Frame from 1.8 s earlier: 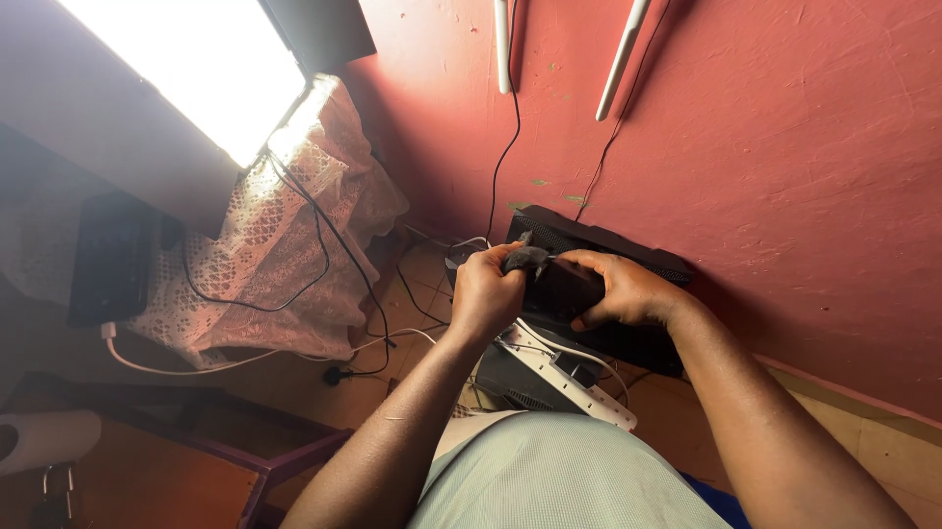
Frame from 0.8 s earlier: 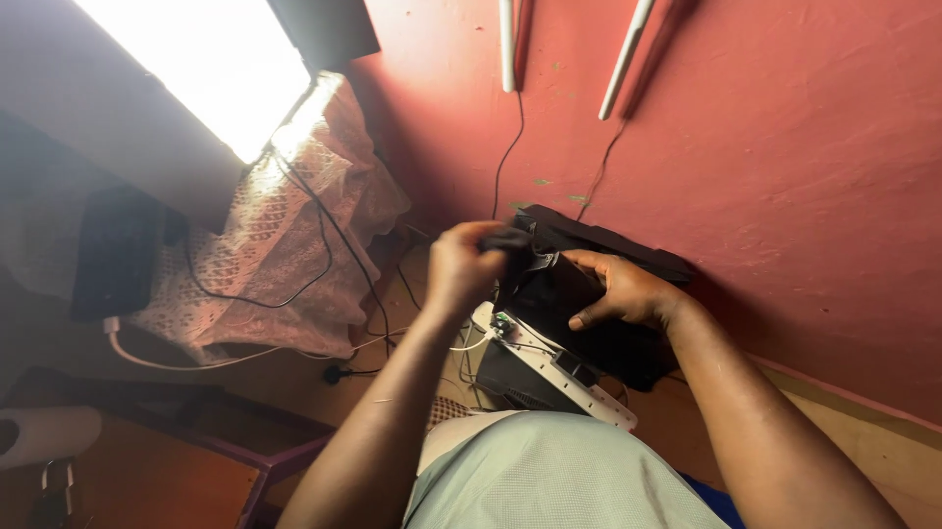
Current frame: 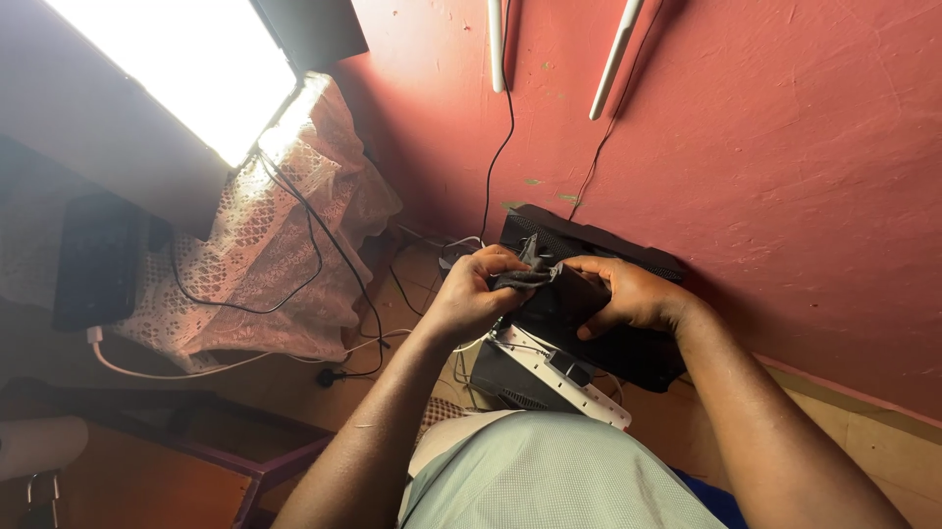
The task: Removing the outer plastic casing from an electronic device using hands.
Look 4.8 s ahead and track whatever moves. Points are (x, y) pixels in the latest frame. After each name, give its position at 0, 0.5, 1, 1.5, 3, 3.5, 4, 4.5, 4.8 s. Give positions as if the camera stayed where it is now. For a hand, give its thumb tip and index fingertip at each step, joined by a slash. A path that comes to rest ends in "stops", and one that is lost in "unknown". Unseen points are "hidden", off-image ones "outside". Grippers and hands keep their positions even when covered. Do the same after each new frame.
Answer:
black and silver tower speaker: (564, 291) (562, 295) (558, 297) (552, 296) (549, 291) (544, 294) (541, 296) (538, 308) (534, 303)
dark grey cloth: (520, 276) (524, 281) (512, 280) (507, 261) (476, 279) (465, 286) (469, 290) (460, 311) (443, 286)
left hand: (528, 289)/(533, 278) (516, 298)/(544, 272) (509, 291)/(528, 270) (494, 271)/(509, 241) (480, 282)/(492, 274) (475, 276)/(480, 275) (473, 292)/(478, 281) (472, 308)/(483, 303) (446, 267)/(455, 264)
right hand: (586, 340)/(553, 271) (587, 340)/(549, 273) (587, 341)/(549, 272) (578, 339)/(547, 270) (578, 333)/(544, 266) (571, 338)/(541, 265) (570, 339)/(540, 265) (570, 350)/(532, 285) (568, 343)/(531, 274)

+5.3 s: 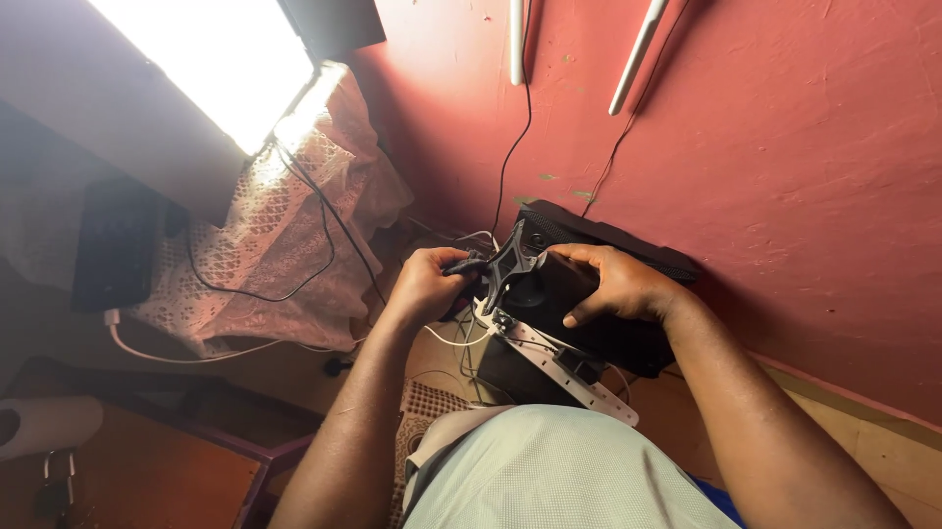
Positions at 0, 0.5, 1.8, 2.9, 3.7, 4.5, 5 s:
dark grey cloth: (465, 279) (477, 267) (518, 247) (507, 261) (503, 262) (505, 279) (498, 290)
left hand: (475, 273)/(479, 266) (482, 273)/(496, 250) (523, 219)/(539, 213) (515, 266)/(516, 265) (510, 268)/(517, 257) (510, 303)/(517, 290) (504, 306)/(510, 297)

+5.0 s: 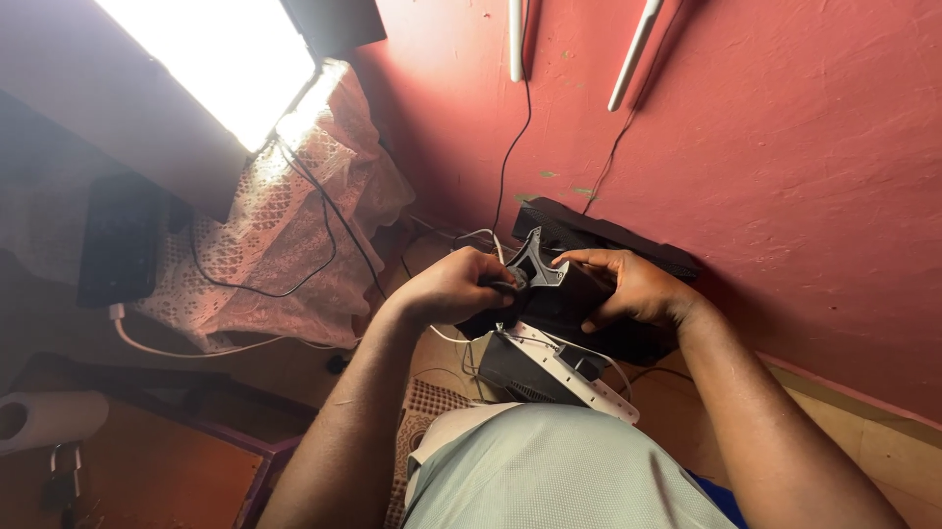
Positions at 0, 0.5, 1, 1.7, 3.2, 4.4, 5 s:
dark grey cloth: (500, 289) (490, 285) (498, 290) (496, 317) (501, 288) (519, 294) (519, 253)
left hand: (506, 305)/(512, 297) (496, 299)/(500, 293) (507, 280)/(501, 277) (504, 280)/(499, 298) (507, 285)/(511, 279) (523, 269)/(537, 265) (525, 246)/(530, 229)

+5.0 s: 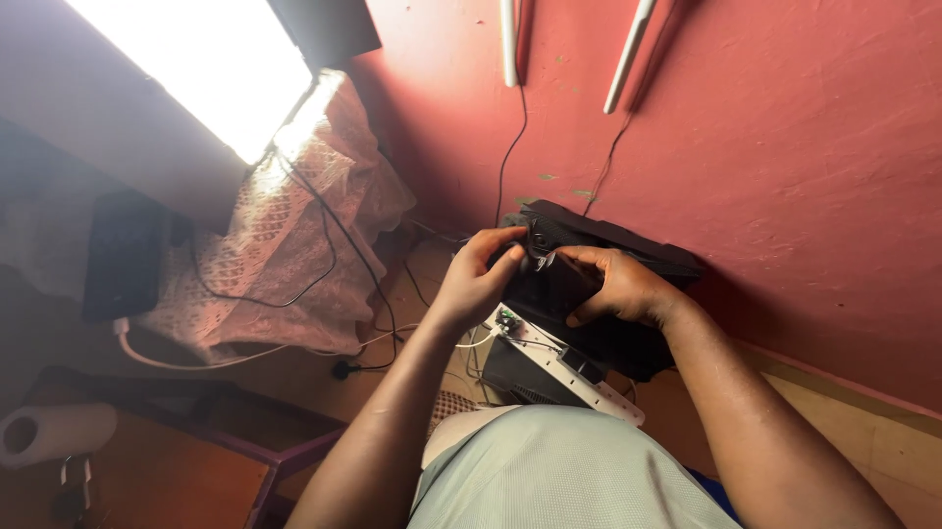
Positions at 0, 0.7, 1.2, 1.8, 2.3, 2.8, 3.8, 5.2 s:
black and silver tower speaker: (558, 284) (554, 292) (554, 291) (548, 302) (550, 302) (550, 304) (553, 290) (586, 336)
dark grey cloth: (514, 257) (502, 273) (519, 268) (507, 266) (506, 274) (486, 287) (479, 319) (512, 262)
left hand: (519, 250)/(524, 233) (506, 293)/(511, 288) (527, 293)/(536, 284) (519, 279)/(519, 266) (515, 261)/(509, 242) (499, 281)/(489, 275) (501, 304)/(493, 302) (508, 264)/(507, 251)
right hand: (576, 324)/(550, 258) (578, 334)/(544, 268) (577, 330)/(547, 261) (582, 342)/(542, 275) (583, 341)/(549, 274) (585, 345)/(551, 278) (582, 332)/(551, 263) (538, 303)/(538, 257)

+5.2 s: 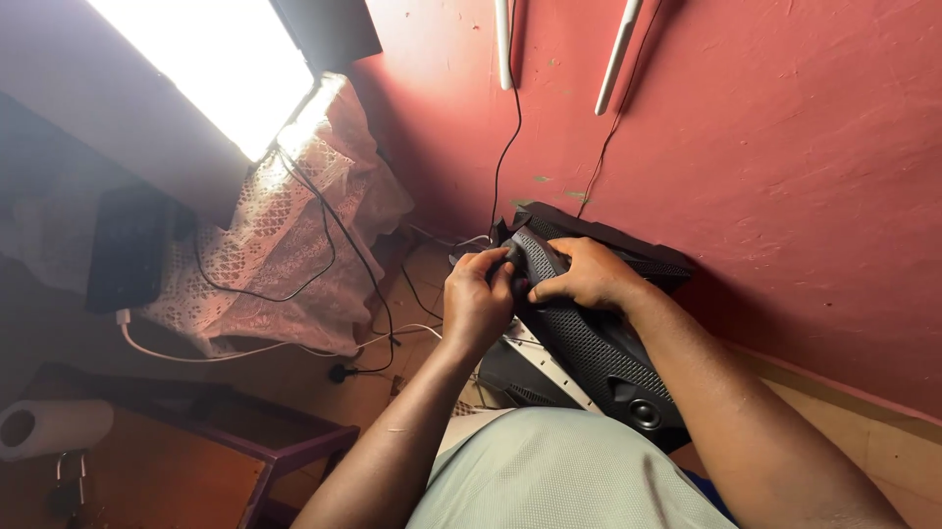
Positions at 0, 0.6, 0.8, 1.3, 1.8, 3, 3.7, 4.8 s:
black and silver tower speaker: (584, 335) (591, 334) (595, 337) (592, 315) (575, 313) (567, 312) (560, 308) (557, 323)
dark grey cloth: (511, 262) (519, 254) (522, 263) (529, 247) (507, 229) (554, 316) (571, 337) (527, 248)
left hand: (507, 264)/(507, 251) (512, 256)/(513, 242) (524, 273)/(522, 257) (523, 252)/(524, 236) (507, 235)/(507, 222) (556, 311)/(568, 301) (576, 345)/(591, 326) (529, 262)/(532, 250)
right hand: (536, 302)/(537, 258) (549, 272)/(539, 273) (552, 265)/(543, 277) (550, 226)/(538, 258) (560, 226)/(530, 239) (548, 235)/(524, 237) (542, 238)/(519, 250) (538, 256)/(517, 254)

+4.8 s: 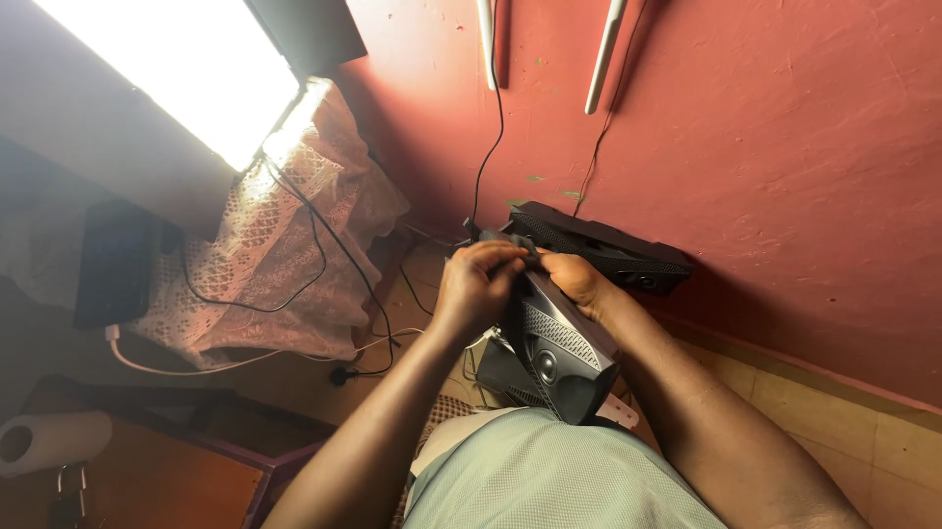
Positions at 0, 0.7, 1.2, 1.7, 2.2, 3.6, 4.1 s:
black and silver tower speaker: (551, 323) (538, 318) (541, 315) (536, 314) (541, 314) (512, 296) (519, 298)
dark grey cloth: (517, 250) (494, 256) (504, 330) (483, 260) (499, 321) (482, 314) (474, 315)
left hand: (519, 263)/(521, 251) (504, 265)/(498, 266) (533, 291)/(528, 302) (488, 251)/(493, 255) (509, 266)/(515, 276) (472, 288)/(498, 284) (454, 283)/(473, 282)
right hand: (530, 257)/(509, 255) (520, 242)/(494, 245) (524, 245)/(501, 248) (518, 240)/(492, 238) (522, 238)/(502, 240) (502, 264)/(532, 249) (504, 278)/(509, 265)

